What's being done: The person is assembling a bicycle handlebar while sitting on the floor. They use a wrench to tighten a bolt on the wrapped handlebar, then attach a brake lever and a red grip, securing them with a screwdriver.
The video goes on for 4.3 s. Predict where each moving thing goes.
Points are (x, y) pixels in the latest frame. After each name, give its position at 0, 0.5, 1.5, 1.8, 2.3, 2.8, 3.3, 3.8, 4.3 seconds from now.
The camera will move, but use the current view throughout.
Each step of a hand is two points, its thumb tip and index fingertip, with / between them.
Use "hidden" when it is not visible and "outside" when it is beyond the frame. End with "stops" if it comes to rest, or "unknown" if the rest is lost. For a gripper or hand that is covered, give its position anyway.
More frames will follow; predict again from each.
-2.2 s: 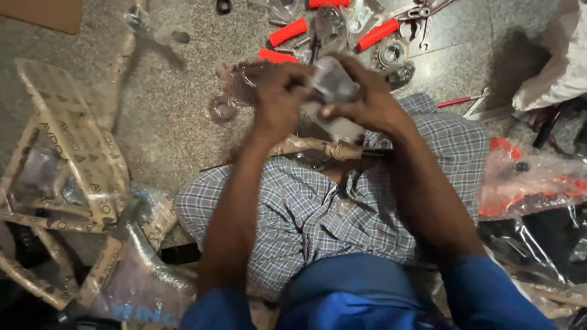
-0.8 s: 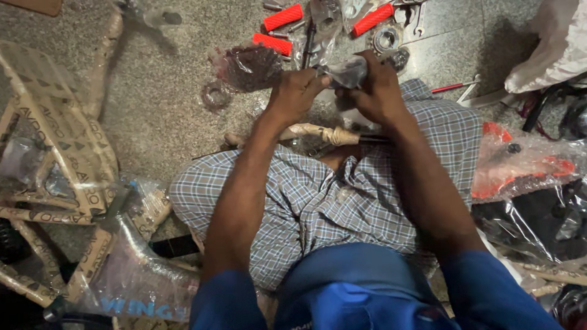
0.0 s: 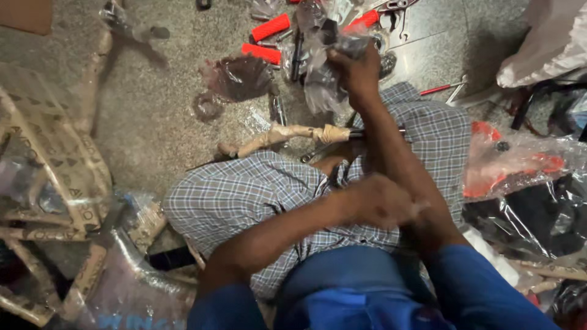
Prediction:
small clear plastic bag: (328, 72) (339, 81) (320, 95) (221, 68) (207, 137) stops
black brake lever: hidden (330, 64) (357, 67) (418, 32) (337, 78) (368, 67) (366, 56) (351, 66) (370, 67)
black brake lever: hidden hidden hidden (381, 32) (304, 79) (249, 77) (280, 91) (319, 93) (313, 96)
left hand: (406, 216)/(424, 211) (343, 90)/(337, 86) (328, 107)/(324, 79) (208, 61)/(184, 43) (312, 89)/(302, 71) (220, 71)/(220, 70) (260, 63)/(267, 60) (319, 85)/(312, 66) (315, 84)/(307, 66)
right hand: (337, 49)/(353, 35) (358, 53)/(348, 46) (344, 83)/(347, 66) (415, 27)/(404, 30) (331, 69)/(324, 78) (381, 57)/(367, 71) (410, 35)/(356, 51) (377, 57)/(351, 46) (403, 46)/(359, 55)

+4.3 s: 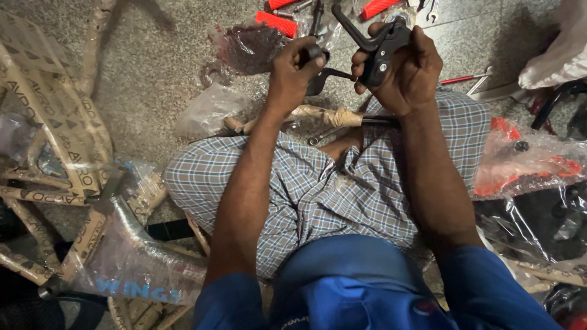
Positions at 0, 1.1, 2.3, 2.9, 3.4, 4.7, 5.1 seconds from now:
black brake lever: (383, 48) (331, 77) (506, 123) (392, 96) (398, 111) hidden hidden
paper-wrapped handlebar: (307, 112) (307, 112) (280, 145) (239, 154) (232, 133) (233, 144) (248, 141)
left hand: (322, 62)/(315, 41) (320, 65)/(328, 68) (366, 141)/(374, 131) (333, 142)/(325, 125) (324, 128)/(323, 118) (328, 127)/(321, 121) (348, 140)/(336, 128)
right hand: (422, 28)/(374, 33) (343, 91)/(345, 43) (488, 127)/(477, 116) (384, 89)/(371, 89) (363, 133)/(363, 131) (373, 136)/(354, 98) (369, 164)/(342, 114)

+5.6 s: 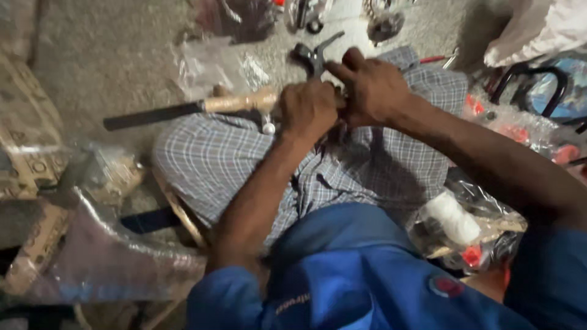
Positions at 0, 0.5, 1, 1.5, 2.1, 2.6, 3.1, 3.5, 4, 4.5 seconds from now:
black brake lever: hidden (306, 33) (312, 32) (322, 41) (326, 50) (331, 60) (333, 53) (345, 61) (347, 60) (341, 60)
paper-wrapped handlebar: (263, 100) (248, 98) (252, 96) (253, 101) (256, 101) (255, 104) (259, 103) stops
red handlebar grip: outside (389, 1) (401, 10) (426, 24) (424, 67) (372, 90) (368, 80) (372, 90) (369, 89) (365, 88)
left hand: (336, 104)/(327, 101) (297, 70)/(290, 68) (310, 66)/(296, 65) (307, 77)/(301, 69) (315, 85)/(305, 84) (320, 90)/(311, 89) (320, 87)/(315, 85) (329, 92)/(322, 86) (323, 89)/(323, 83) (322, 110)/(308, 80)
right hand: (340, 113)/(328, 72) outside outside (443, 11)/outside (422, 91)/(414, 50) (369, 109)/(371, 80) (358, 98)/(367, 89) (371, 104)/(374, 79) (365, 97)/(371, 94) (366, 101)/(369, 75)

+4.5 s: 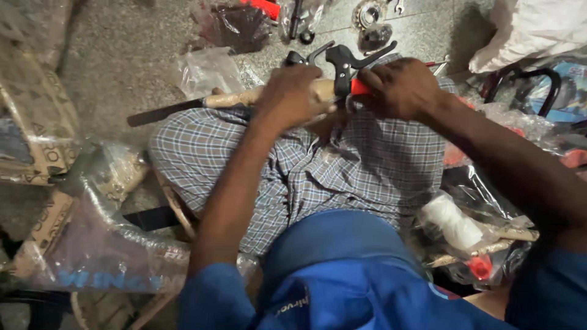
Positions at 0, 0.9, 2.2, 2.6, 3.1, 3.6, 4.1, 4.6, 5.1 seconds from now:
black brake lever: (344, 62) hidden (251, 73) (205, 87) (190, 82) (182, 75) (178, 73) (153, 60) (149, 65)
black brake lever: (303, 59) (303, 59) (402, 15) (376, 47) (417, 89) (379, 76) (385, 64) (377, 71) (362, 83)
paper-wrapped handlebar: (266, 94) (297, 87) (310, 113) (272, 105) (261, 100) (258, 100) (253, 95) (233, 89) (226, 83)
red handlebar grip: (365, 87) hidden (247, 39) (199, 59) (182, 56) (171, 47) (165, 47) (141, 33) (135, 38)
left hand: (325, 107)/(313, 79) (298, 137)/(295, 120) (356, 155)/(364, 151) (343, 121)/(335, 110) (324, 103)/(321, 94) (322, 111)/(316, 98) (318, 99)/(312, 89) (315, 91)/(294, 83) (284, 77)/(282, 66)
right hand: (366, 101)/(370, 77) outside (412, 13)/(405, 11) (395, 51)/(386, 54) (417, 88)/(416, 106) (368, 87)/(358, 91) (373, 82)/(366, 103) (353, 95)/(343, 87) (345, 96)/(338, 91)

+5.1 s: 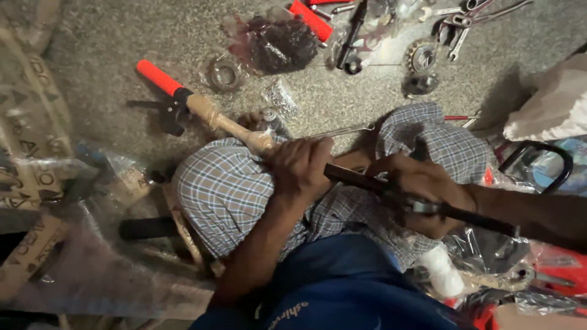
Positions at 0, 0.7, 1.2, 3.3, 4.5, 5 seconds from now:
black brake lever: (172, 113) (157, 173) (174, 141) (196, 115) (197, 203) (194, 192)
black brake lever: (424, 205) (397, 224) (397, 222) (433, 129) (391, 130) (390, 129)
paper-wrapped handlebar: (260, 142) (248, 159) (255, 154) (276, 138) (252, 193) (255, 185)
red handlebar grip: (159, 78) (120, 148) (161, 109) (192, 85) (200, 185) (193, 175)
metal pliers: (463, 20) (463, 20) (463, 20) (457, 38) hidden (567, 212)
left hand: (327, 147)/(327, 136) (311, 156)/(311, 155) (320, 175)/(325, 168) (337, 125)/(340, 116) (307, 167)/(322, 160) (310, 162)/(324, 155)
right hand: (397, 204)/(390, 195) (398, 247)/(362, 202) (366, 242)/(368, 215) outside (459, 215)/(493, 192) (442, 198)/(468, 185)

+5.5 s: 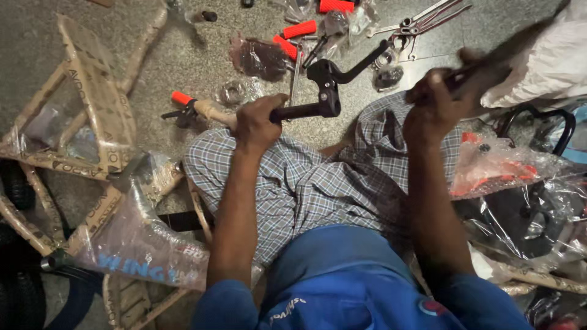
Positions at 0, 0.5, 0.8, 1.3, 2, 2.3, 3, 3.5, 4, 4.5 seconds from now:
black brake lever: (186, 116) (187, 112) (257, 106) (358, 99) (389, 94) (381, 85) (360, 86) hidden hidden hidden
black brake lever: (330, 80) (349, 93) (287, 92) (169, 89) (233, 62) (237, 62) (227, 68) (233, 76) (234, 75) (238, 70)
paper-wrapped handlebar: (234, 121) (242, 121) (215, 78) (305, 115) (342, 104) (342, 98) (328, 103) (326, 108) (302, 108) (308, 110)
red handlebar grip: (182, 98) (181, 94) (264, 97) (383, 101) (418, 99) (411, 88) (376, 80) (362, 88) (349, 95) (332, 92)
metal pliers: (486, 69) (378, 97) (338, 107) (335, 103) (330, 97) stops
red screwdriver: (431, 107) (431, 107) (431, 107) (431, 107) hidden hidden (459, 66) (291, 31) (233, 53) (217, 55)
left hand: (274, 113)/(285, 95) (284, 118)/(293, 103) (206, 83)/(201, 74) (156, 102)/(166, 74) (211, 59)/(225, 49) (224, 65)/(232, 57) (228, 75)/(229, 77) (241, 74)/(236, 79) (243, 72)/(237, 76) (245, 69)/(241, 73)
right hand: (430, 77)/(460, 55) (351, 104)/(356, 95) (343, 113)/(349, 103) (336, 135)/(334, 123) (431, 101)/(435, 95) (429, 105)/(427, 99) (447, 128)/(443, 122) (288, 53)/(289, 10) (234, 67)/(255, 9) (236, 60)/(217, 27)

